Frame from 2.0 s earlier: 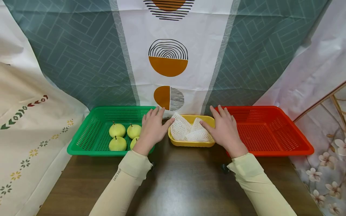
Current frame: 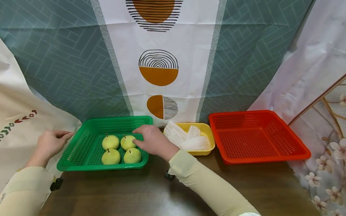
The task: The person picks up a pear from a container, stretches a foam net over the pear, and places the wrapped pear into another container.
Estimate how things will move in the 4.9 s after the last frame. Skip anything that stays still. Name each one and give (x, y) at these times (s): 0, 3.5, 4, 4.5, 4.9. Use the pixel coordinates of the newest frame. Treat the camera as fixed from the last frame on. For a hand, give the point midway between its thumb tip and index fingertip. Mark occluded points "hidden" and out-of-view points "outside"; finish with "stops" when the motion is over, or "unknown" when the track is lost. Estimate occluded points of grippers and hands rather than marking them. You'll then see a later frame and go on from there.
yellow-green pear: (132, 156) (131, 145) (152, 132) (173, 120) (184, 116)
right hand: (131, 138) (129, 146) (148, 132) (169, 120) (180, 116)

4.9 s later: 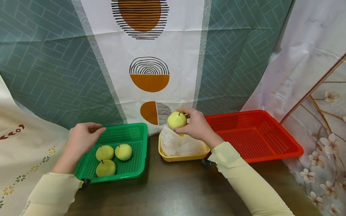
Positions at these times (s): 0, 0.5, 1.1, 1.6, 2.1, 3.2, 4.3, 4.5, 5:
yellow-green pear: (177, 121) (184, 126) (185, 148) (188, 161) (188, 168) (190, 170) stops
white foam net sleeve: (190, 148) (190, 148) (190, 148) (190, 148) (190, 148) (190, 148) (183, 150) stops
left hand: (101, 128) (154, 129) (179, 148) (185, 164) (185, 173) (186, 173) (160, 150) (161, 150) (164, 149)
right hand: (173, 121) (180, 127) (182, 148) (184, 161) (184, 171) (186, 171) (186, 145) stops

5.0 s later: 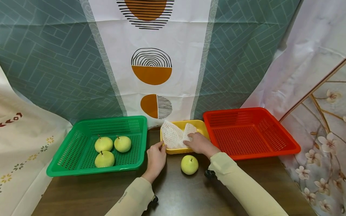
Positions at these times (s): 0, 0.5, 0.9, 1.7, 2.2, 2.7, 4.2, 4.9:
white foam net sleeve: (182, 143) (183, 143) (183, 143) (182, 134) (179, 131) (175, 133) (181, 145) (179, 151)
left hand: (163, 143) (164, 143) (164, 143) (165, 144) (175, 136) (173, 135) (175, 133) (177, 136)
right hand: (185, 138) (184, 141) (187, 143) (187, 126) (182, 126) (182, 134) (177, 136) (179, 135)

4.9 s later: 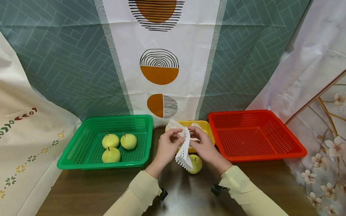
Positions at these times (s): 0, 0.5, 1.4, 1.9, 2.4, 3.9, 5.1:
yellow-green pear: (195, 164) (195, 164) (195, 164) (195, 164) (195, 164) (186, 168) (186, 167)
white foam net sleeve: (184, 149) (182, 148) (191, 153) (194, 161) (188, 161) stops
left hand: (183, 135) (183, 138) (184, 149) (184, 154) (180, 155) (181, 156) (186, 166)
right hand: (184, 134) (188, 134) (198, 148) (199, 156) (195, 157) (188, 159) (184, 167)

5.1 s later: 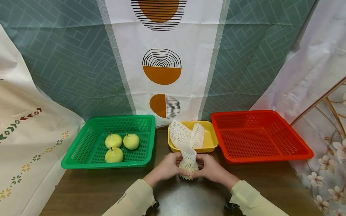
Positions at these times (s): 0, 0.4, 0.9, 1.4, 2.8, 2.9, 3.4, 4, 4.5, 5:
yellow-green pear: (188, 169) (187, 168) (187, 169) (187, 168) (187, 165) (187, 165) (188, 166) (185, 148) (185, 135) (184, 134)
white foam net sleeve: (188, 161) (187, 161) (187, 162) (188, 162) (187, 164) (187, 164) (188, 164) (185, 145) (185, 130) (184, 128)
left hand: (189, 167) (187, 163) (185, 158) (186, 157) (188, 169) (188, 170) (188, 171) (185, 152) (181, 134) (174, 129)
right hand: (187, 168) (186, 165) (186, 161) (188, 159) (186, 166) (186, 166) (186, 168) (189, 149) (186, 134) (187, 132)

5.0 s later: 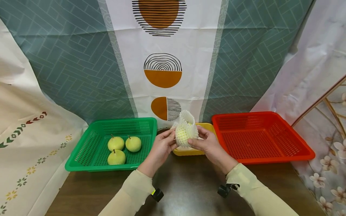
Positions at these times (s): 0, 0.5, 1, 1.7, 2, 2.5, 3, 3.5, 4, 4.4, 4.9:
yellow-green pear: (185, 134) (186, 134) (186, 134) (185, 130) (184, 128) (182, 128) (180, 127) (184, 127) (189, 126) (202, 121) (223, 112)
white foam net sleeve: (185, 130) (186, 131) (186, 131) (186, 128) (184, 128) (182, 127) (180, 127) (184, 129) (189, 127) (202, 122) (223, 111)
left hand: (176, 130) (175, 133) (175, 134) (178, 129) (177, 128) (177, 128) (173, 128) (175, 128) (181, 129) (192, 124) (217, 139)
right hand: (188, 133) (187, 135) (187, 136) (191, 129) (191, 129) (189, 129) (187, 128) (186, 128) (190, 127) (202, 121) (223, 111)

